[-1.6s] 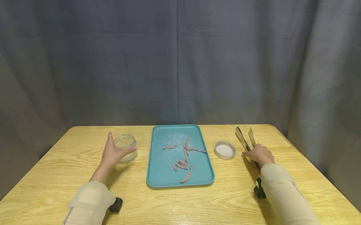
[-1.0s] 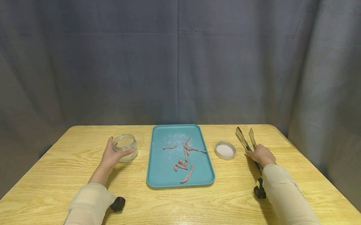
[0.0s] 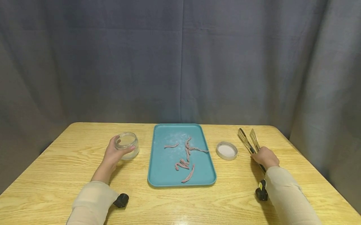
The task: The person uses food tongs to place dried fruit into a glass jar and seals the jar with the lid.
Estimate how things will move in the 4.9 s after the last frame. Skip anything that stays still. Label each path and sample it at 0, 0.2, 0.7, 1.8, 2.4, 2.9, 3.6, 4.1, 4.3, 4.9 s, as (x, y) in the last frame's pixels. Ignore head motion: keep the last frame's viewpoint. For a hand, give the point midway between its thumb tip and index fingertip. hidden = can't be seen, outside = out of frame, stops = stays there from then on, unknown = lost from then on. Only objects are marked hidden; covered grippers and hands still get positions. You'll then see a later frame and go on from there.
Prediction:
metal food tongs: (253, 148) (255, 147) (258, 146) (258, 136) (244, 132) (233, 138) (224, 151) (223, 153) (222, 153) (223, 156)
right hand: (252, 155) (255, 154) (260, 153) (259, 141) (248, 137) (236, 142) (226, 152) (223, 154) (223, 154) (224, 158)

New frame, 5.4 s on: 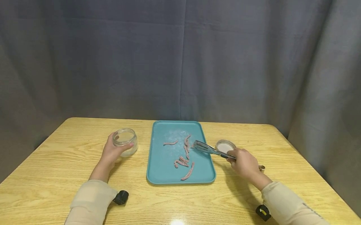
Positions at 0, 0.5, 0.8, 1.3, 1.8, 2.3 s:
metal food tongs: (225, 155) (228, 151) (228, 147) (228, 137) (218, 125) (200, 120)
pink dried fruit strip: (199, 147) (203, 141) (204, 136) (202, 126) (190, 115) (171, 109)
right hand: (225, 156) (228, 152) (229, 147) (229, 138) (220, 128) (204, 123)

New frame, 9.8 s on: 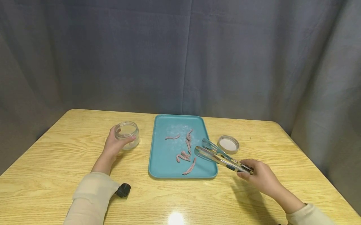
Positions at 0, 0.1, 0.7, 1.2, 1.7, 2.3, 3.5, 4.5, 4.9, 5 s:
metal food tongs: (227, 160) (225, 163) (222, 169) (221, 171) (222, 170) (227, 165) (229, 136) (204, 114) (189, 112) (185, 112)
pink dried fruit strip: (191, 167) (191, 167) (191, 167) (191, 167) (191, 167) (194, 160) (197, 126) (173, 104) (159, 101) (155, 102)
right hand: (235, 165) (233, 167) (230, 172) (229, 174) (230, 175) (235, 170) (237, 143) (213, 124) (198, 120) (194, 120)

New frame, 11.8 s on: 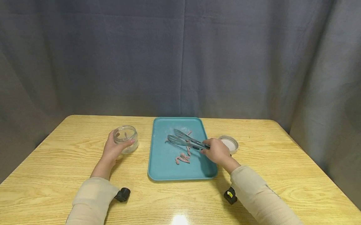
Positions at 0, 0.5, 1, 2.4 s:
metal food tongs: (194, 144) (194, 145) (195, 145) (198, 135)
pink dried fruit strip: (171, 141) (171, 136) (171, 135) (173, 121)

